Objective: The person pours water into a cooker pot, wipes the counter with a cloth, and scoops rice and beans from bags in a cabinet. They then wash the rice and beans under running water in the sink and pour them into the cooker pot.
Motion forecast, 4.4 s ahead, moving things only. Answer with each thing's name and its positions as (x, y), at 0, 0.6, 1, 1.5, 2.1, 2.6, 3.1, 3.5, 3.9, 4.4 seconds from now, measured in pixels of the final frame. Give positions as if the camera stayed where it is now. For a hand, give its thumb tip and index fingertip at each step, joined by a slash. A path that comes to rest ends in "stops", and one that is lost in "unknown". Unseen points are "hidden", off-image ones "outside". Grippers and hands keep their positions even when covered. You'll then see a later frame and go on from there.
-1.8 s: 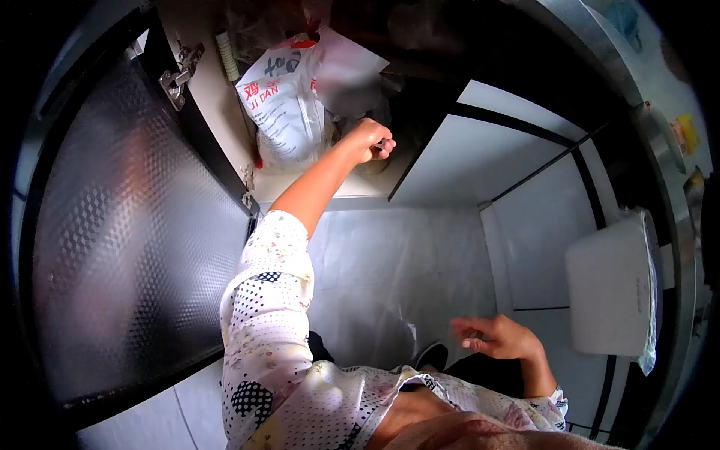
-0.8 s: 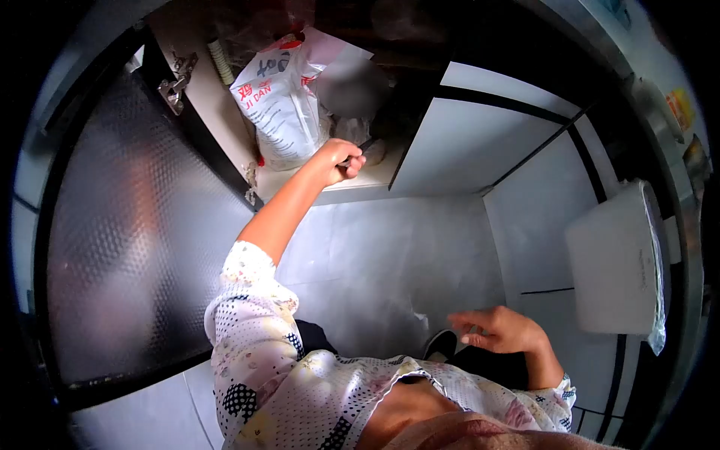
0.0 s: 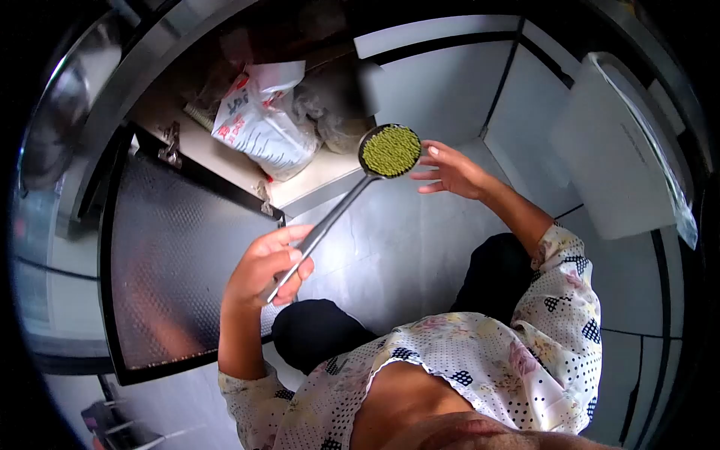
long-handled metal ladle: (358, 189) (380, 171) (388, 155) (420, 86) hidden hidden hidden hidden hidden hidden
black and white cabinet door with textured metal lining: (180, 259) (180, 259) (180, 259) (180, 259) (180, 259) (180, 259) (180, 259) (180, 259) (180, 259) (213, 271)
left hand: (296, 252)/(314, 230) (299, 219)/(320, 186) (308, 181)/(311, 162) (217, 105)/(224, 92) unknown
right hand: (431, 153)/(420, 150) (463, 146)/(448, 132) (472, 143)/(455, 128) (460, 157)/(448, 161) (433, 190)/(426, 201) (440, 193)/(429, 199) (431, 191)/(423, 196) (432, 193)/(426, 200) (416, 207)/(414, 215) (412, 220)/(408, 226)

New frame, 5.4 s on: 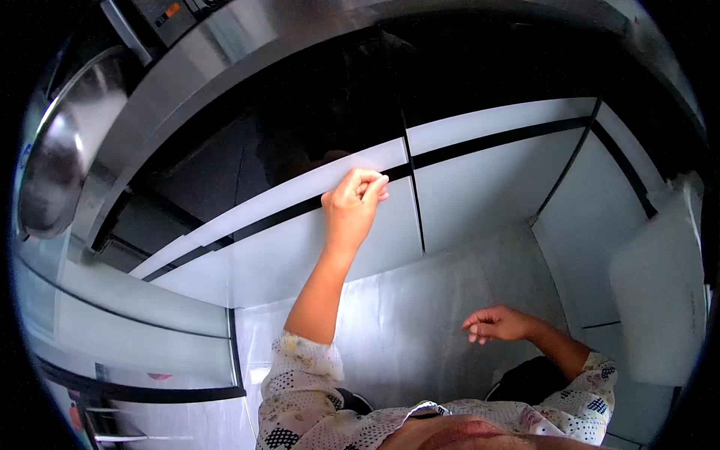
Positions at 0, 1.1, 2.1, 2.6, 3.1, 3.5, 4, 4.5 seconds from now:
black and white cabinet door with textured metal lining: (292, 219) (253, 163) (253, 163) hidden hidden hidden hidden hidden

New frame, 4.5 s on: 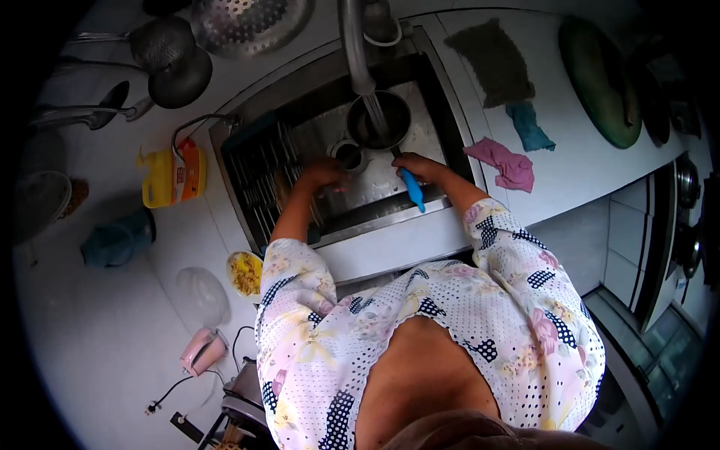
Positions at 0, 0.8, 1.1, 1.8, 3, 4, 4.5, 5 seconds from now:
long-handled metal ladle: (351, 152) (350, 175) (368, 170) (359, 176) (379, 168) (374, 171) (367, 172) (355, 170)
left hand: (342, 172)/(343, 172) (356, 195)/(354, 194) (370, 179)/(377, 184) (364, 184)/(368, 195) (391, 186)/(381, 188) (375, 186)/(379, 188) (369, 186)/(375, 195) (357, 191)/(360, 194)
right hand: (394, 162)/(397, 168) (449, 110)/(424, 110) (440, 105)/(423, 109) (418, 105)/(401, 109) (386, 171)/(384, 175) (390, 180)/(391, 181) (395, 177)/(392, 176) (394, 174)/(392, 177)

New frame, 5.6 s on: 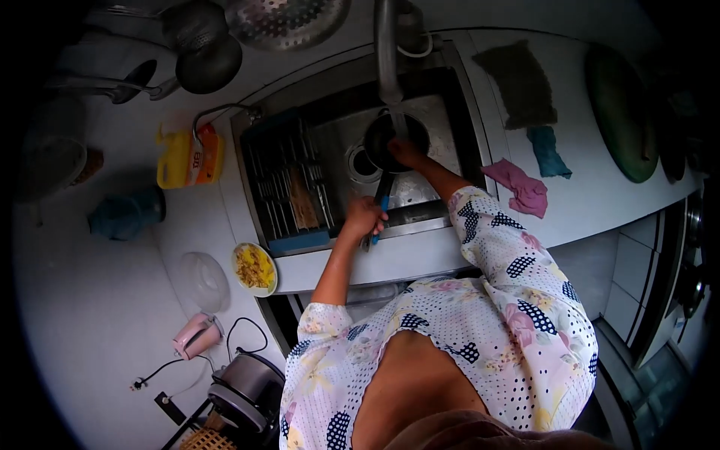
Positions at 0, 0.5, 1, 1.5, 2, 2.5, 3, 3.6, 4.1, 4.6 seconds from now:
long-handled metal ladle: (381, 186) (374, 187) (378, 189) (336, 186) (298, 189) (309, 200) stops
steel saucepan with blue handle: (396, 143) (396, 143) (396, 143) (396, 143) (396, 143) (396, 143) (395, 146) (368, 181) (351, 223) (398, 214)
left hand: (380, 208)/(383, 213) (370, 215)/(370, 210) (364, 222)/(363, 205) (337, 241)/(327, 224) (307, 219)/(292, 209) (362, 209)/(344, 199) (389, 211)/(383, 207) (367, 272)/(359, 260) (360, 311)/(350, 299) (399, 311)/(391, 299)
right hand: (388, 148)/(387, 147) (400, 141)/(395, 144) (395, 148)/(396, 146) (401, 148)/(399, 143) (424, 116)/(424, 112) (444, 68)/(437, 66) (448, 57)/(446, 60) (393, 131)/(394, 128) (383, 146)/(383, 144) (402, 230)/(380, 210)

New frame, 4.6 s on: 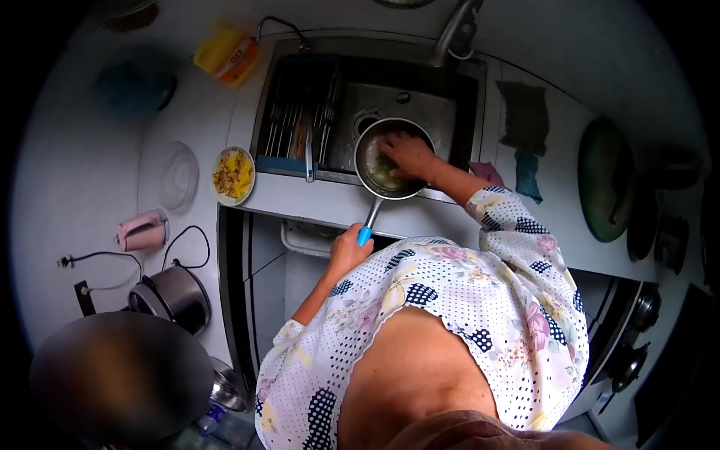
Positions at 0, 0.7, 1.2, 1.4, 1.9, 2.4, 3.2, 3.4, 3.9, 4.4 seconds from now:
steel saucepan with blue handle: (394, 159) (401, 198) (391, 197) (389, 199) (386, 189) (384, 188) (387, 184) (386, 184) (387, 186) (402, 183)
left hand: (370, 240)/(364, 228) (392, 278)/(385, 267) (369, 281)/(368, 262) (360, 279)/(360, 261) (355, 264)/(354, 246) (351, 258)/(352, 242) (354, 252)/(354, 237) (355, 254)/(354, 238) (362, 260)/(359, 244) (390, 271)/(386, 251)
right hand: (394, 170)/(384, 145) (397, 197)/(398, 175) (378, 218)/(372, 212) (390, 212)/(386, 208) (384, 193)/(384, 184) (371, 201)/(368, 193) (377, 200)/(373, 192) (376, 187)/(371, 177) (377, 198)/(376, 193) (402, 185)/(399, 180)

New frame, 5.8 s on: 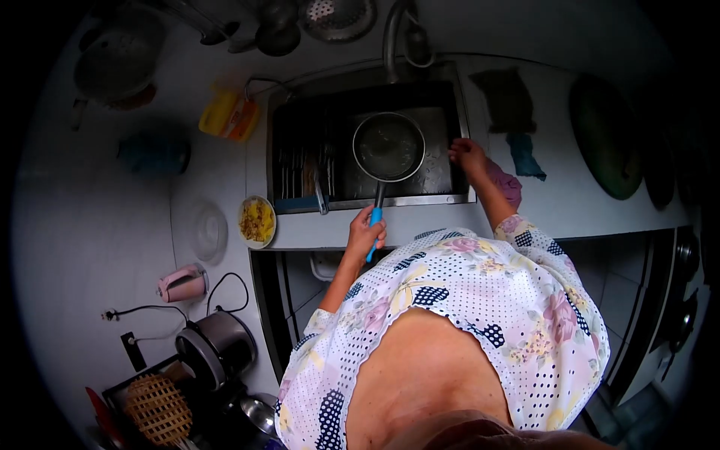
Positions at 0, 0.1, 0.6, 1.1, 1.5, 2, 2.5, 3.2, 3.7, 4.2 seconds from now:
left hand: (383, 226)/(376, 207) (382, 223)/(376, 205) (383, 231)/(375, 211) (386, 238)/(378, 217) (387, 242)/(378, 222) (383, 243)/(373, 223) (382, 247)/(371, 227) (385, 245)/(373, 226) (383, 244)/(372, 224) (376, 238)/(365, 219)
right hand: (451, 149)/(452, 141) (450, 154)/(451, 147) (448, 183)/(446, 179) (446, 192)/(443, 188) (445, 195)/(442, 192) stops

